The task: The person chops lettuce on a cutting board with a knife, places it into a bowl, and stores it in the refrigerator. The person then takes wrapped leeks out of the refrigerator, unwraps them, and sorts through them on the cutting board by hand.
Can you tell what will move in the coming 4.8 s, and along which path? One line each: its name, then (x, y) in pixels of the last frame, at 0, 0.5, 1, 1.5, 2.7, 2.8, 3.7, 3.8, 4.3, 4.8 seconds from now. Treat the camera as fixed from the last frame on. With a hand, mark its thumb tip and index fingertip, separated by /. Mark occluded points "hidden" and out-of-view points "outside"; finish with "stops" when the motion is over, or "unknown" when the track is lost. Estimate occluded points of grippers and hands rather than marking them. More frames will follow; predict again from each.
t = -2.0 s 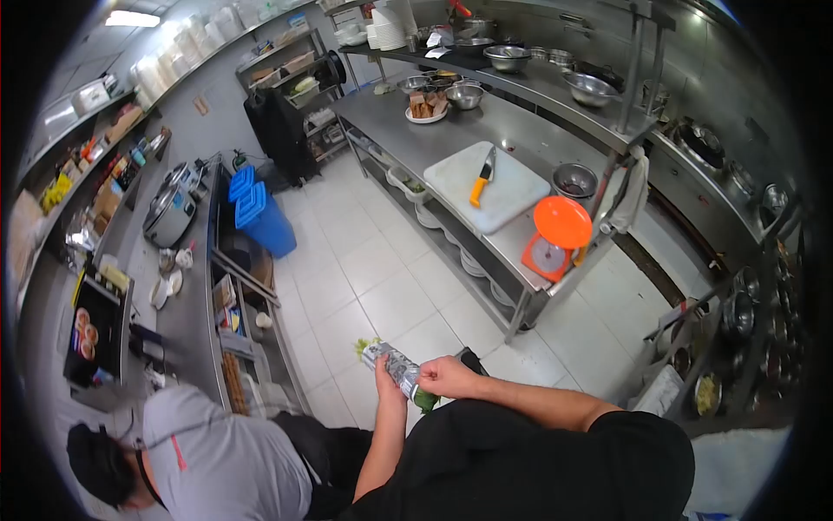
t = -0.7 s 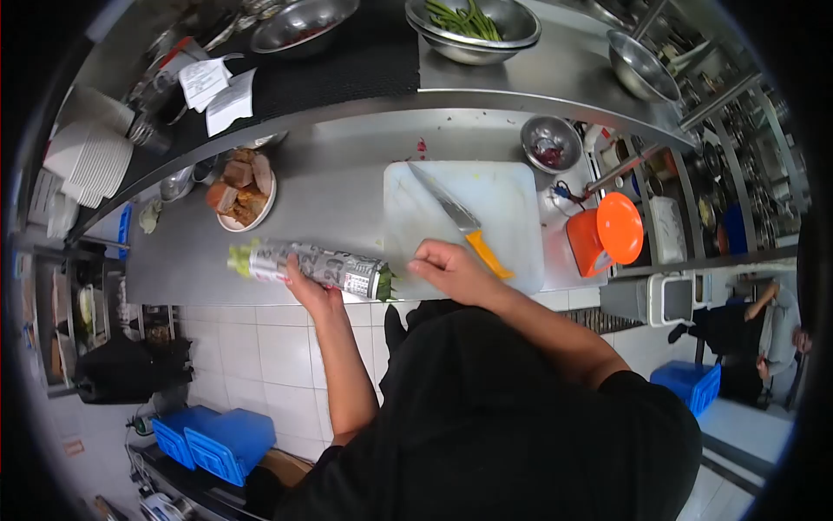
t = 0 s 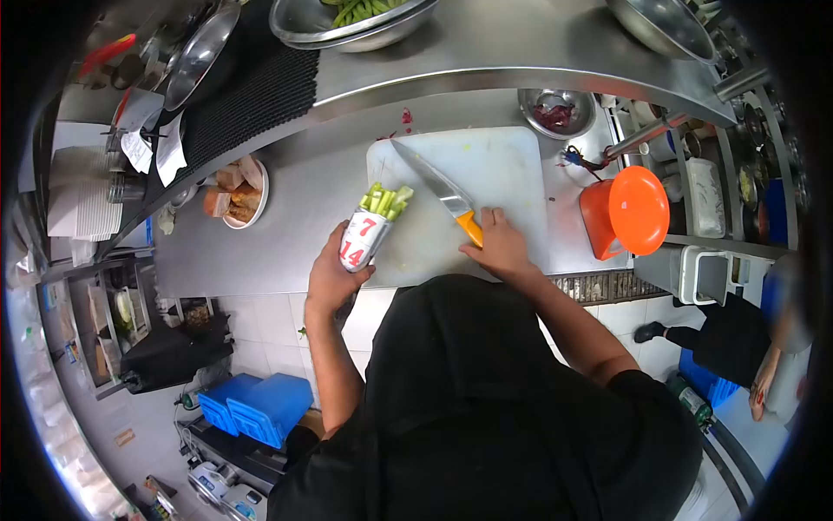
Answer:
bunch of green leeks: (362, 241) (398, 234) (405, 213) (402, 219) (375, 229) (375, 229) (386, 232) (387, 232) (376, 217) (378, 206)
printed paper wrapper: (361, 242) (403, 233) (405, 213) (400, 219) (375, 227) (375, 227) (388, 217) (382, 213) (383, 193) (376, 186)
knife with orange handle: (445, 195) (509, 187) (501, 205) (493, 202) stops
left hand: (372, 269)/(345, 221) (406, 250)/(417, 203) (414, 227)/(423, 184) (420, 245)/(418, 197) (437, 278)/(450, 265) (442, 290)/(452, 285) (389, 246)/(384, 216) (384, 252)/(383, 219) (322, 221)/(306, 205) (367, 281)/(374, 259)
right hand: (469, 237)/(484, 206) (519, 233)/(532, 226) (502, 253)/(519, 243) (505, 241)/(510, 211) (447, 186)/(461, 158) (492, 159)/(504, 133) (428, 225)/(429, 194) (420, 228)/(431, 202) (417, 199)/(427, 166) (412, 215)/(417, 167)

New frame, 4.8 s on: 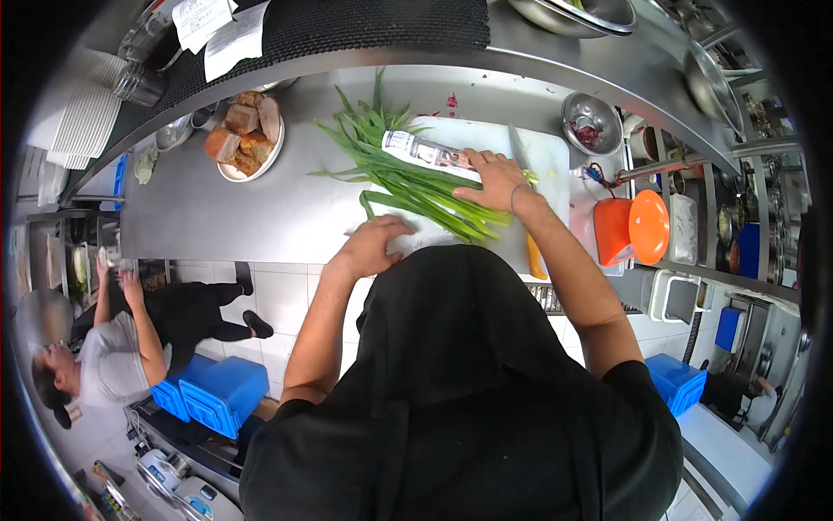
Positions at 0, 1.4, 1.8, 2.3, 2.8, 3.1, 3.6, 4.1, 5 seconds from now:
bunch of green leeks: (422, 178) (382, 191) (401, 201) (414, 197) (430, 197) stops
printed paper wrapper: (435, 156) (495, 235) (491, 303) (507, 293) (493, 310) (546, 392) (623, 427) (657, 396) (694, 296)
left hand: (399, 255)/(410, 232) (439, 242)/(455, 233) (448, 289)/(467, 276) (433, 309)/(443, 296) (438, 296)/(449, 289) (545, 403)/(542, 380) (653, 406)/(668, 405) (661, 393)/(669, 379) (716, 297)/(713, 278)
right hand: (460, 194)/(470, 149) (463, 221)/(458, 182) (469, 202)/(469, 176) (464, 181)/(477, 163) (534, 247)/(535, 228) (540, 366)/(538, 306) (608, 395)/(604, 376) (640, 378)/(635, 362) (694, 304)/(695, 302)

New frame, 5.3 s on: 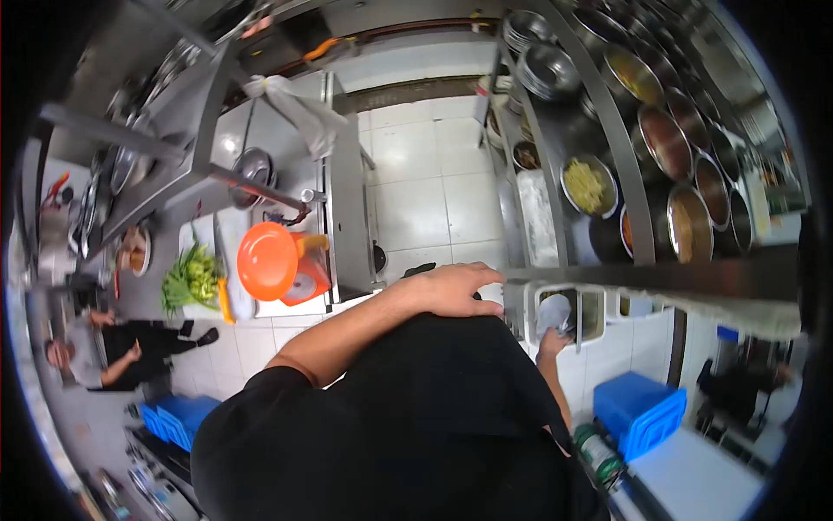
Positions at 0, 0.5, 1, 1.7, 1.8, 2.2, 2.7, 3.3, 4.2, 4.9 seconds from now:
steel bowl with red scraps: (251, 177) (251, 177) (251, 177) (251, 177) (251, 177) (251, 177) (251, 177) (251, 177) (258, 185) (299, 63)
red vegetable scraps: (198, 206) (198, 206) (198, 206) (198, 206) (198, 206) (198, 206) (198, 206) (198, 206) (198, 206) (276, 120)
left hand: (497, 313)/(501, 279) (519, 235)/(520, 212) (414, 58)/(416, 59) (320, 66)/(295, 75) (312, 63)/(287, 73) (292, 80)/(272, 91) (290, 80)/(270, 94) (260, 108)/(257, 117) (261, 164)/(265, 172) (307, 51)/(312, 58)
right hand: (553, 326)/(573, 324) (552, 279)/(566, 273) (566, 165)/(575, 164) (467, 59)/(469, 61) (452, 52)/(455, 55) (406, 43)/(411, 46) (301, 58)/(306, 59) (197, 170)/(193, 181) (213, 188)/(204, 202) (262, 101)/(266, 106)

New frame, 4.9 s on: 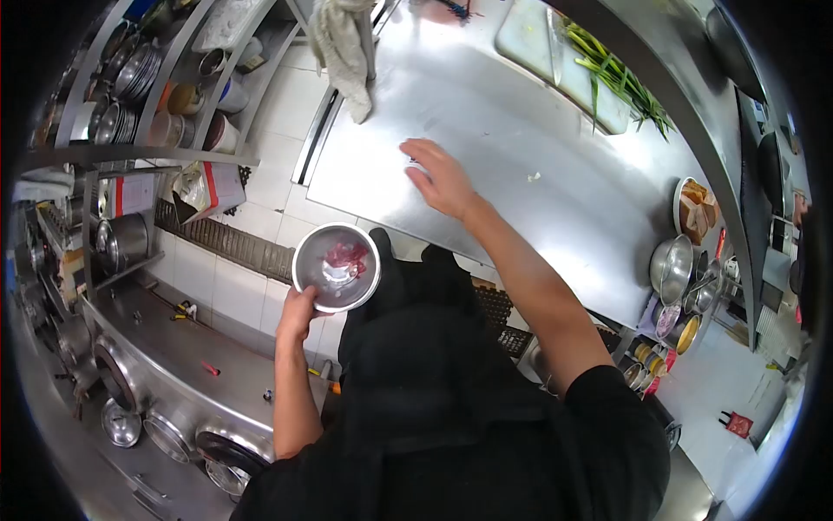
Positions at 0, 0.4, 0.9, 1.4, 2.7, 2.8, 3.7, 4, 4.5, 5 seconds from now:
steel bowl with red scraps: (336, 267) (372, 243) (341, 245) (355, 215) (511, 70) stops
red vegetable scraps: (411, 159) (425, 156) (336, 249) (359, 198) hidden hidden hidden hidden hidden hidden
left hand: (316, 288)/(321, 280) (351, 257)/(352, 249) (326, 264)/(329, 254) (315, 241)/(323, 227) (158, 173)/(171, 173) (161, 158)/(172, 160) unknown
right hand: (410, 170)/(405, 149) (534, 153)/(544, 143) (336, 262)/(323, 243) (422, 208)/(403, 205) (349, 57)/(379, 53) (353, 50)/(383, 48) (360, 67)/(387, 78) (381, 78)/(397, 100) (357, 36)/(353, 58) outside

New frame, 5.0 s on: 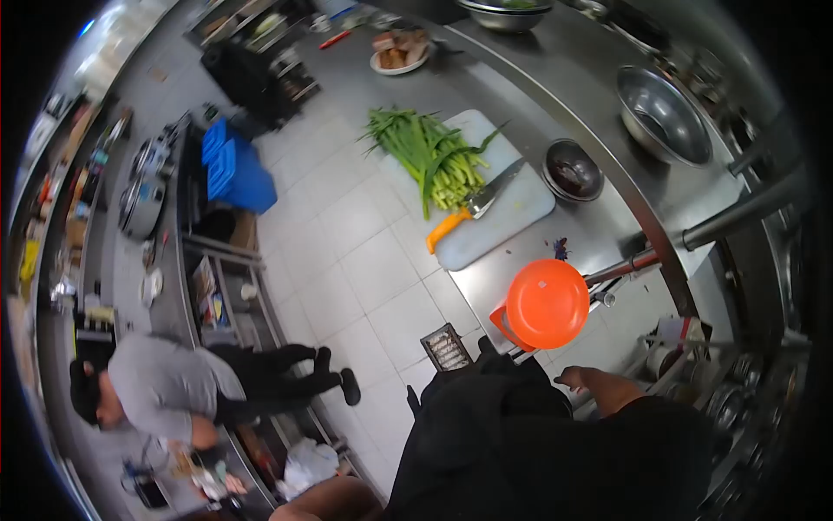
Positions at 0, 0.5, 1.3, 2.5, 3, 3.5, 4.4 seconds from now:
bunch of green leeks: (427, 154) (427, 154) (421, 147) (428, 146) (439, 129) (435, 133) (428, 128)
left hand: outside (151, 395)/(154, 394) (360, 157)/(371, 145) (402, 151)/(424, 144) (420, 136)/(445, 123) (397, 151)/(417, 134) (410, 145)/(419, 139)
right hand: (553, 382)/(563, 385) (479, 402)/(483, 407) (461, 143)/(471, 150) (413, 187)/(438, 164) (441, 164)/(466, 135) (418, 174)/(441, 151) (444, 163)/(449, 162)

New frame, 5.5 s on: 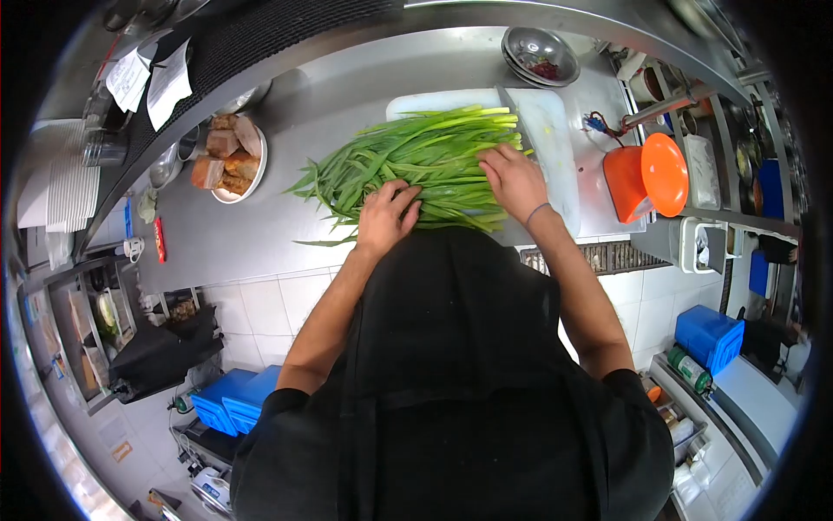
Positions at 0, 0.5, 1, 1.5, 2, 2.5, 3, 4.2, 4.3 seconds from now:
left hand: (415, 205)/(416, 191) (395, 183)/(385, 154) (349, 156)/(345, 142) (377, 162)/(380, 139) (400, 222)/(400, 209) (409, 225)/(409, 212) (405, 228)/(407, 220) (405, 233)/(405, 229) (403, 233)/(406, 229)
right hand: (485, 168)/(484, 162) (481, 153)/(481, 150) (463, 167)/(466, 148) (463, 160)/(463, 151) (452, 205)/(459, 195) (464, 215)/(465, 210) (446, 209)/(439, 202) (453, 195)/(450, 189) (451, 203)/(447, 197)

